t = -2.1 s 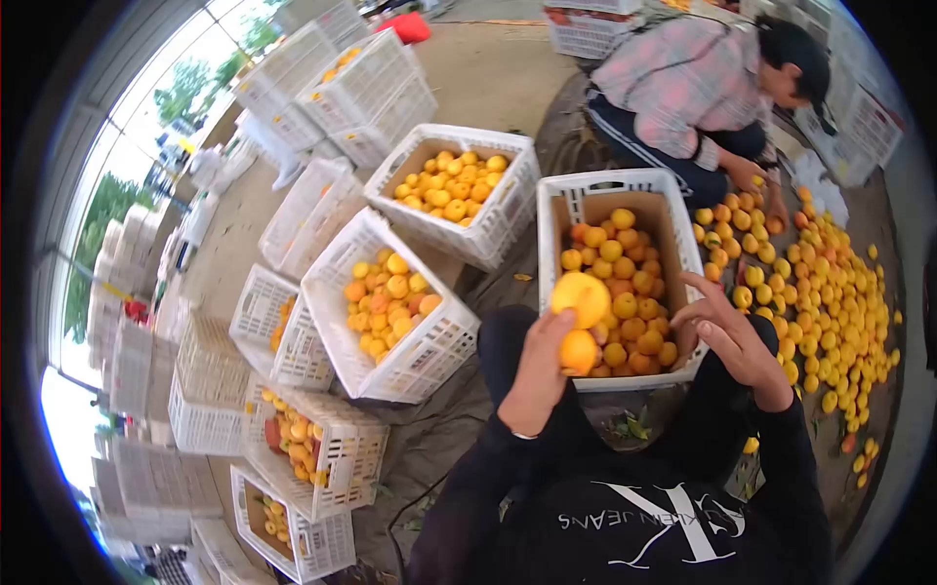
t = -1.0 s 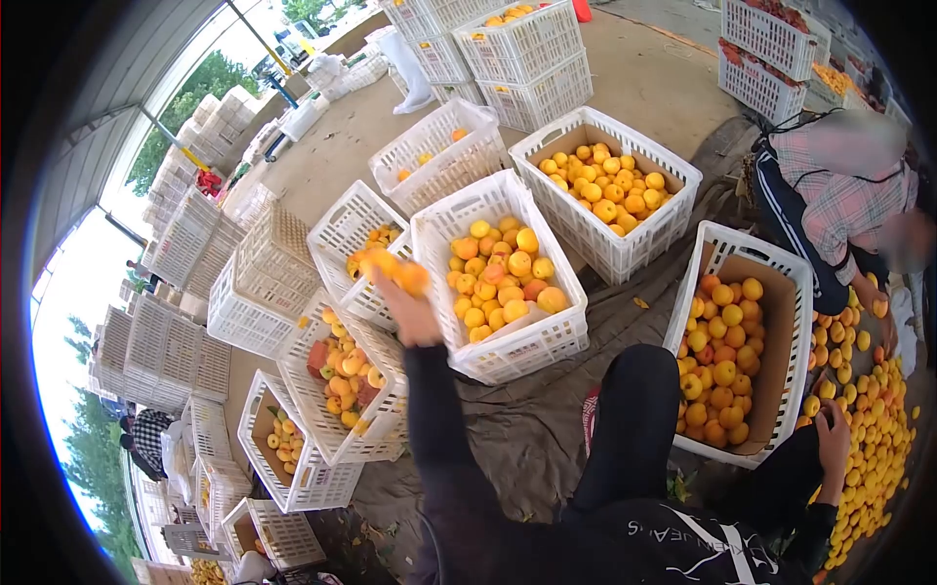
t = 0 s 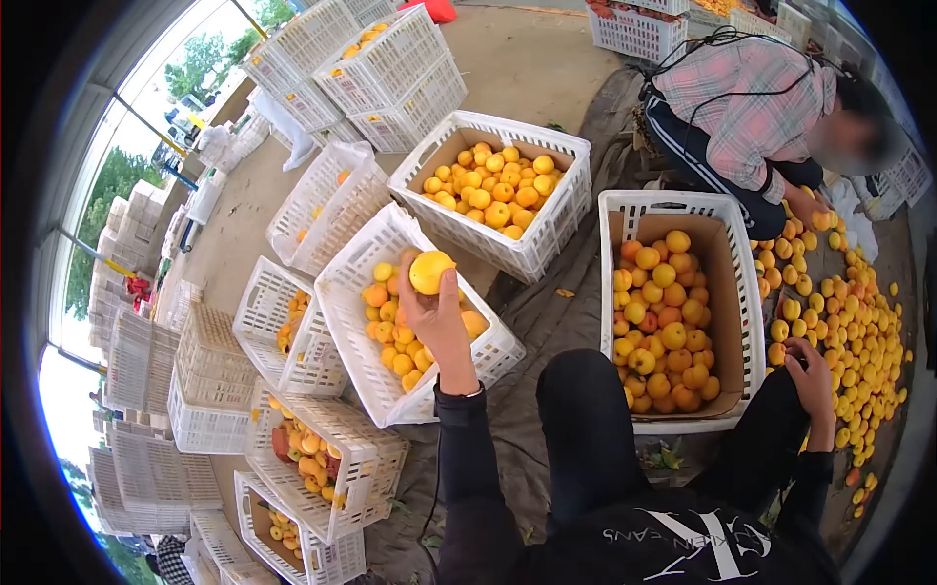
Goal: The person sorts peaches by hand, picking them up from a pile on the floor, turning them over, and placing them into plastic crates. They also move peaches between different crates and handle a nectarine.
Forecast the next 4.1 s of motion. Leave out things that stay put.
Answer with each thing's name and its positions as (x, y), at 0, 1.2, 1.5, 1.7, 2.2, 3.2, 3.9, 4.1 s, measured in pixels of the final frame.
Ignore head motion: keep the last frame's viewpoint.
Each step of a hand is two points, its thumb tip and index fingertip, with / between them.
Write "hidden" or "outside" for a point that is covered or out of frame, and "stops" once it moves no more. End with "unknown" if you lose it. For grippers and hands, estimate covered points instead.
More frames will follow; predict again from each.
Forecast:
orange-yellow peach: (430, 272) (460, 328) (475, 300) (491, 288) (498, 287) hidden hidden hidden
left hand: (449, 272)/(412, 256) (424, 319)/(446, 307) (433, 290)/(465, 281) (464, 278)/(479, 273) (453, 283)/(485, 270) (787, 370)/(787, 386) (833, 354)/(833, 361) (835, 362)/(832, 369)
right hand: (790, 359)/(791, 343) (787, 357)/(788, 343) (788, 356)/(788, 341) (788, 355)/(789, 340) (789, 354)/(788, 339) (811, 395)/(802, 392) (826, 412)/(839, 403) (836, 399)/(838, 401)

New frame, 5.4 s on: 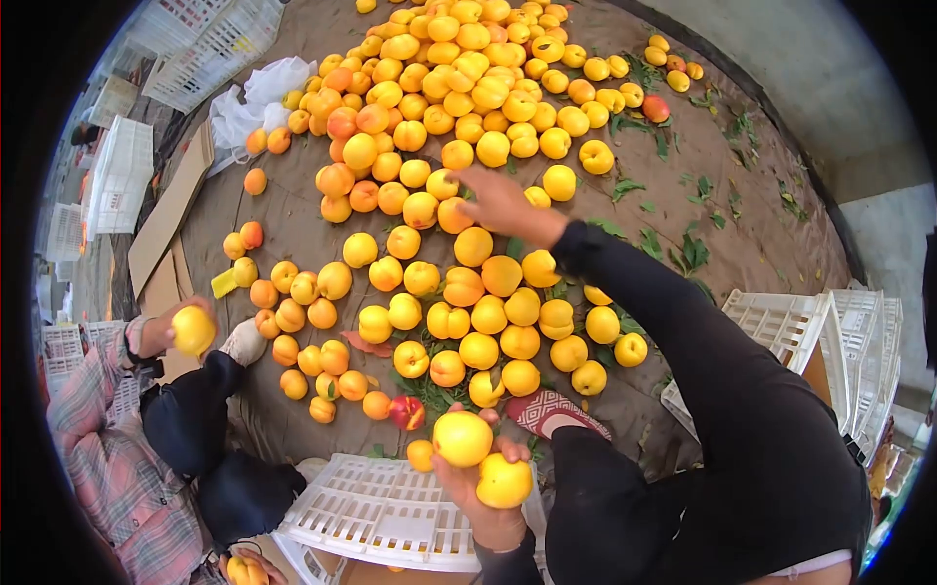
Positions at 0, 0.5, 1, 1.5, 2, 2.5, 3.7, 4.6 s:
yellow peach: (504, 480) (414, 570) outside outside hidden hidden hidden hidden
yellow peach: (463, 437) (380, 551) outside (455, 569) hidden hidden hidden hidden
blushed yellow peach: hidden hidden hidden (428, 253) (467, 386) outside outside outside
left hand: (422, 458)/(456, 408) (340, 581)/(352, 519) outside/(441, 577) (432, 584)/(435, 565) outside outside outside outside
right hand: (457, 207)/(451, 176) (442, 192)/(435, 169) (424, 237)/(411, 197) (438, 263)/(415, 242) (464, 373)/(453, 378) outside outside outside

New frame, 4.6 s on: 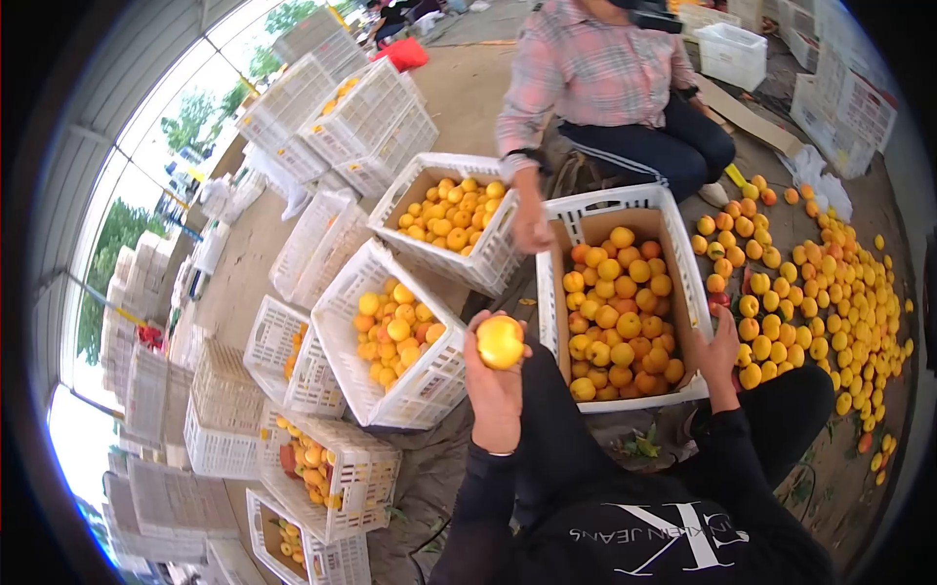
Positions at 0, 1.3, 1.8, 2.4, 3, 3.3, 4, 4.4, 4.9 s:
lobed yellow peach: hidden hidden (862, 380) (863, 348) (877, 313) (851, 310) (829, 293) (830, 290) (805, 286)
yellow peach: hidden hidden hidden hidden hidden hidden hidden (845, 344) (827, 320)
left hand: (470, 331)/(487, 314) (644, 342)/(665, 341) (700, 339)/(717, 343) (778, 314)/(784, 320) (806, 319)/(802, 325) (796, 304)/(794, 320) (781, 285)/(785, 298) (787, 275)/(796, 295) (786, 285)/(776, 296)
right hand: (698, 332)/(720, 304) (761, 332)/(765, 299) (795, 351)/(796, 341) (824, 371)/(837, 364) (813, 340)/(813, 331) (837, 357)/(845, 355) (830, 344)/(837, 337) (813, 346)/(818, 341) (822, 320)/(832, 313)

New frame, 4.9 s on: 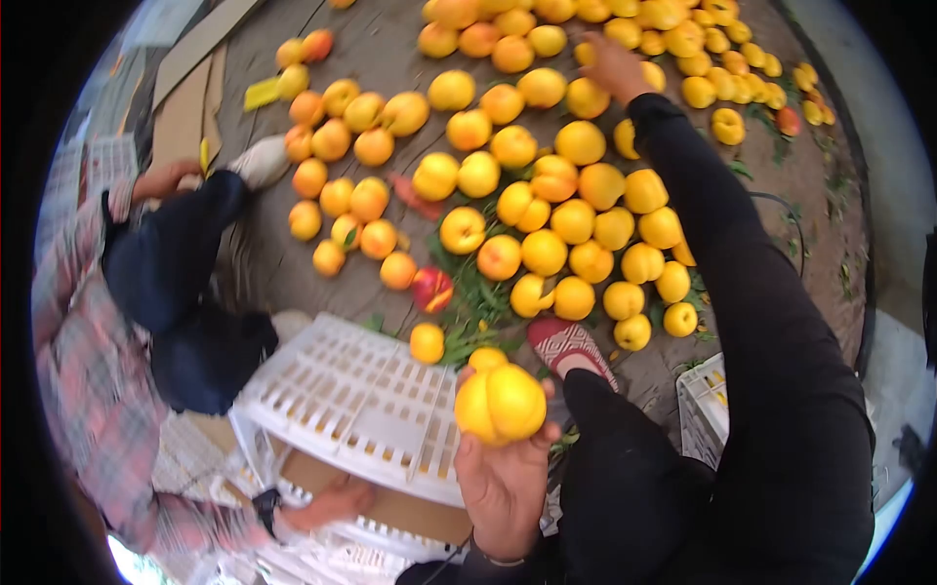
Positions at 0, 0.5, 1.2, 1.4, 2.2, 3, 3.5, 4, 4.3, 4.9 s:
lobed yellow peach: (501, 404) outside outside outside hidden hidden hidden hidden hidden hidden
yellow peach: (589, 54) (673, 114) outside outside outside outside (417, 569) hidden hidden hidden
left hand: (459, 436)/(472, 370) outside/(404, 557) outside outside outside outside (403, 563)/(399, 539) (425, 539)/(414, 517) (469, 536)/(469, 514) (583, 303)/(590, 277)
right hand: (580, 66)/(586, 37) (699, 130)/(664, 109) outside outside outside outside outside (805, 245)/(797, 248) (711, 235)/(704, 230) (696, 131)/(695, 124)

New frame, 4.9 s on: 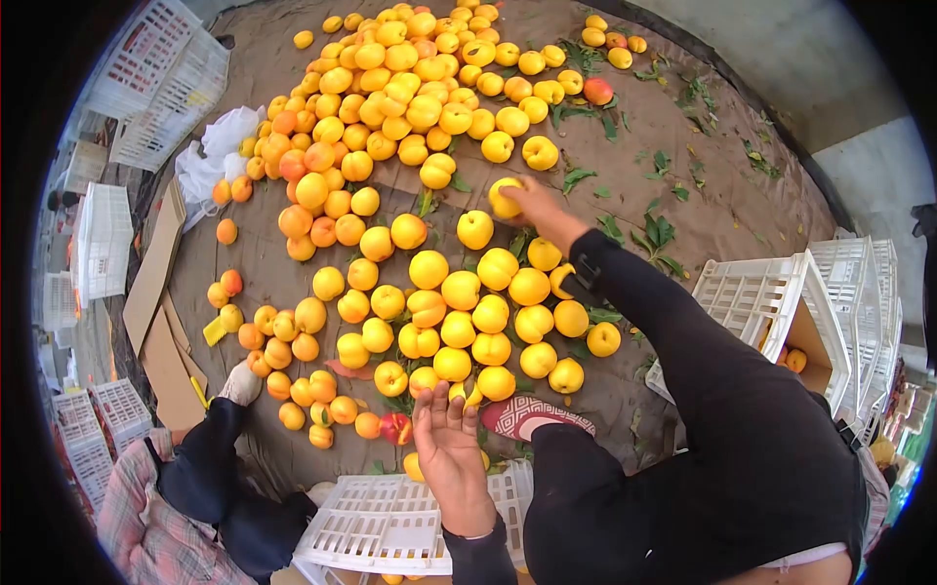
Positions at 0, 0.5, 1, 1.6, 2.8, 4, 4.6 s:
yellow peach: (507, 197) (435, 430) (434, 453) (475, 498) outside hidden hidden
yellow peach: (498, 146) (493, 148) (490, 180) (423, 469) outside hidden hidden
large yellow peach: (408, 231) (408, 231) (408, 231) (408, 231) (447, 472) outside hidden
left hand: (420, 413)/(425, 391) (397, 422)/(423, 397) (394, 457)/(409, 433) (391, 494)/(425, 440) outside outside outside
right hand: (496, 194)/(501, 183) (485, 162)/(490, 137) (481, 174)/(480, 166) (408, 268)/(395, 243) (457, 515)/(423, 512) outside outside

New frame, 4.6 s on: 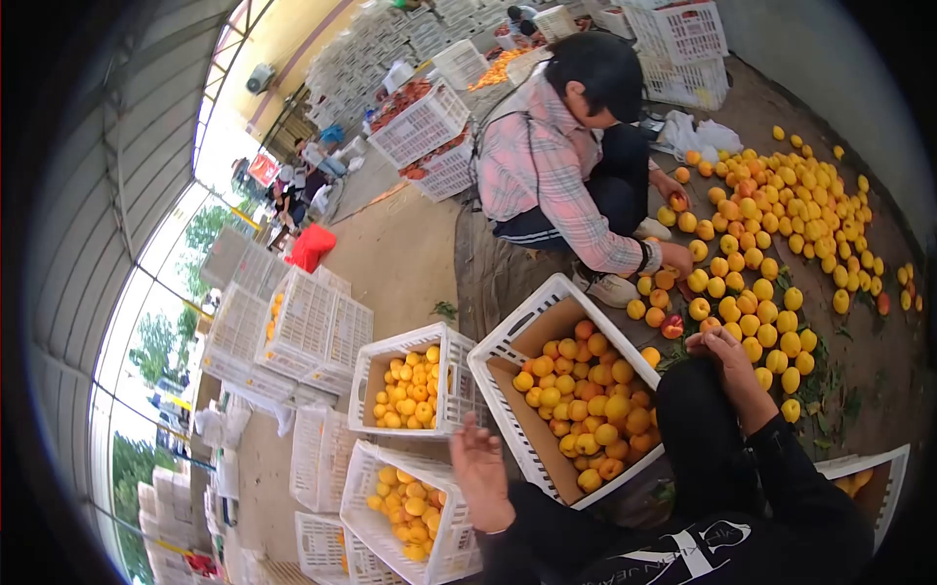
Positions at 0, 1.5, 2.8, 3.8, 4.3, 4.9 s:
blemished yellow-red peach: hidden (749, 244) (436, 554) hidden hidden hidden
left hand: (453, 440)/(462, 434) (683, 328)/(691, 327) (424, 560)/(432, 546) (558, 422)/(567, 420) (691, 348)/(688, 339) (706, 346)/(704, 345)
right hand: (712, 333)/(704, 337) (746, 248)/(750, 237) (660, 409)/(653, 391) (687, 363)/(674, 363) (778, 289)/(785, 279) (810, 246)/(817, 235)

